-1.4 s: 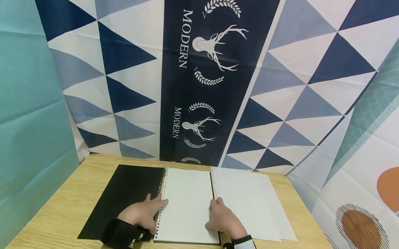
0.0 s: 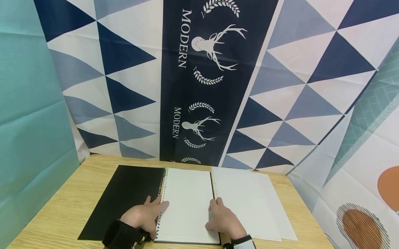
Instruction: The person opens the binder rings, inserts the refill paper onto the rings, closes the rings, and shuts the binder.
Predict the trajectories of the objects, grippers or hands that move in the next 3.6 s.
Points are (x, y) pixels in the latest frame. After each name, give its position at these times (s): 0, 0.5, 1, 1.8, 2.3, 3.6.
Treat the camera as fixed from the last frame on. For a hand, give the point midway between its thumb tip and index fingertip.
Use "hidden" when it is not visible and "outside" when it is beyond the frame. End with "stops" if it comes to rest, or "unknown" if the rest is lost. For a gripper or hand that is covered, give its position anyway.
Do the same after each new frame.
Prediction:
white punched refill sheet: (247, 203) (247, 203) (247, 203) (247, 203) (247, 203) (257, 205)
stack of white refill paper: (252, 205) (252, 205) (252, 205) (252, 205) (252, 205) (260, 207)
right hand: (215, 217) (215, 217) (215, 217) (215, 217) (215, 217) (232, 207)

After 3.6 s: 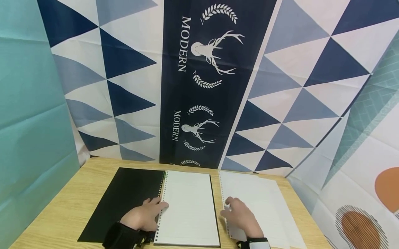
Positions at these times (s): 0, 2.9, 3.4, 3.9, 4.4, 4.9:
left hand: (172, 219) (256, 245) (256, 226) (251, 230) (253, 233) (245, 220)

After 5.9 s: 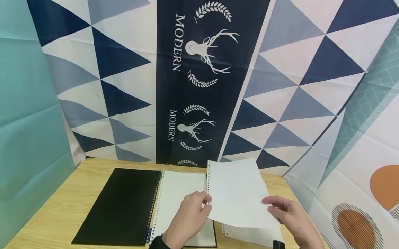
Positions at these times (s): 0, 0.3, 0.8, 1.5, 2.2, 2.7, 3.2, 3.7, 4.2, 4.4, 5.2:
white punched refill sheet: (238, 193) (229, 186) (205, 183) (191, 189) (186, 194) (185, 194) (185, 192) (185, 189) stops
left hand: (218, 204) (206, 202) (182, 201) (171, 205) (167, 208) (166, 209) (165, 208) (164, 207) (162, 207) (161, 207) (160, 213)
right hand: (273, 205) (263, 201) (240, 198) (225, 198) (215, 207) (213, 210) (213, 208) (211, 205) (209, 204) stops

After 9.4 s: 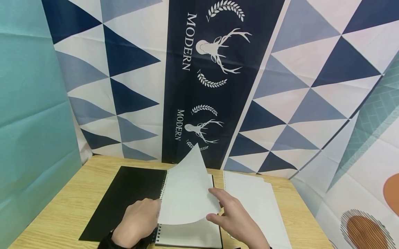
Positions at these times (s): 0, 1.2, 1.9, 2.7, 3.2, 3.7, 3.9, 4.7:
left hand: (166, 212) (166, 215) (168, 216) (176, 202) (177, 202) (178, 198) (176, 199) (168, 196)

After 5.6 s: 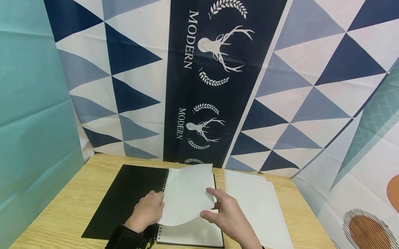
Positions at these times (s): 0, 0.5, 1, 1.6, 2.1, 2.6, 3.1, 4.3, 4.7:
white punched refill sheet: (188, 194) (190, 195) (191, 196) (189, 203) (189, 204) stops
left hand: (170, 201) (173, 204) (174, 205) (170, 213) (168, 214) (170, 214) (173, 223) (168, 229) (170, 226)
right hand: (209, 202) (214, 203) (218, 207) (216, 219) (215, 221) (215, 220) (215, 220) (218, 226) (218, 230)

